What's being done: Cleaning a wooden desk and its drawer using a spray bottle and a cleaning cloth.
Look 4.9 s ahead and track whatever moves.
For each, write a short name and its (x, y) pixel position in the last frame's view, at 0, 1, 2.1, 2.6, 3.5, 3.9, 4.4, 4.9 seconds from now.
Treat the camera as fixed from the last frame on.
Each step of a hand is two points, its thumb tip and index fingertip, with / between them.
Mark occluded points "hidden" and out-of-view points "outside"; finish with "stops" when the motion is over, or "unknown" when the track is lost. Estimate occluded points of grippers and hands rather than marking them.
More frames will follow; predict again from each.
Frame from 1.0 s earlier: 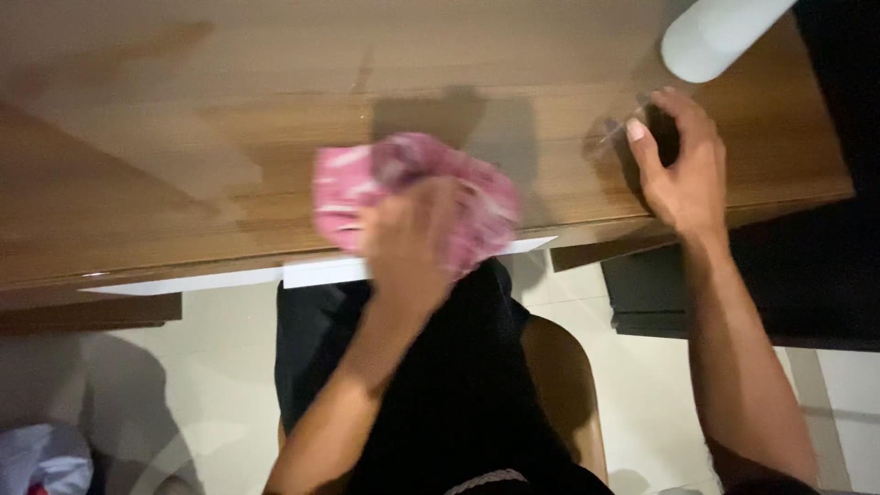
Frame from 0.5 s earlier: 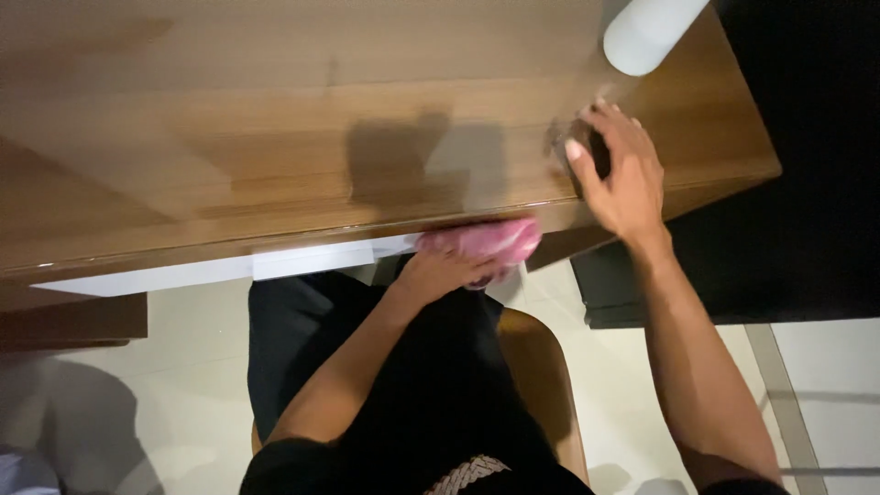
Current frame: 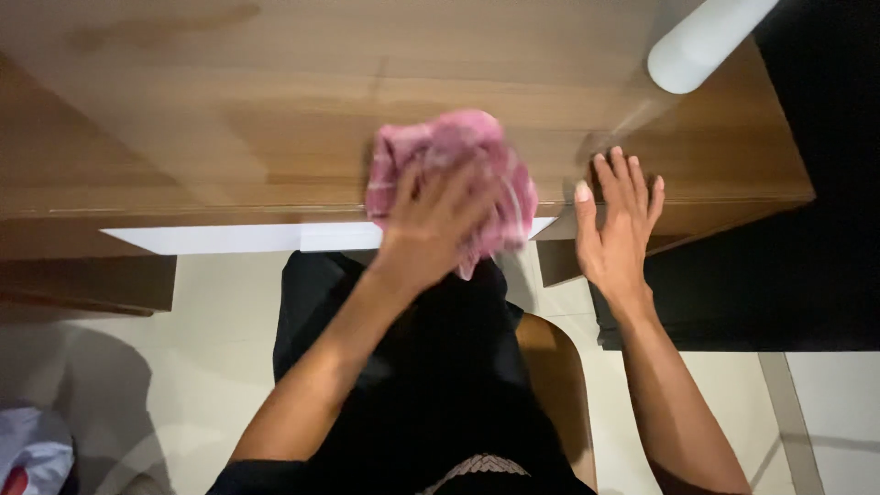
pink checked cleaning cloth: (451, 187) (417, 145) (504, 129) (488, 48) (525, 28) (483, 39) (464, 74) (493, 25)
brown chair: (525, 399) (525, 399) (525, 399) (525, 399) (525, 399) (533, 360) (570, 343) (595, 343)
left hand: (493, 213)/(498, 180) (464, 142)/(437, 95) (571, 133)/(542, 63) (555, 51)/outside (590, 36)/outside (542, 56)/outside (481, 59)/outside (539, 43)/outside
right hand: (583, 191)/(601, 157) (486, 202)/(510, 149) (541, 226)/(608, 164) (557, 226)/(628, 159) (613, 272)/(623, 267) (616, 265)/(627, 258) (640, 266)/(654, 260) (652, 256)/(671, 249)

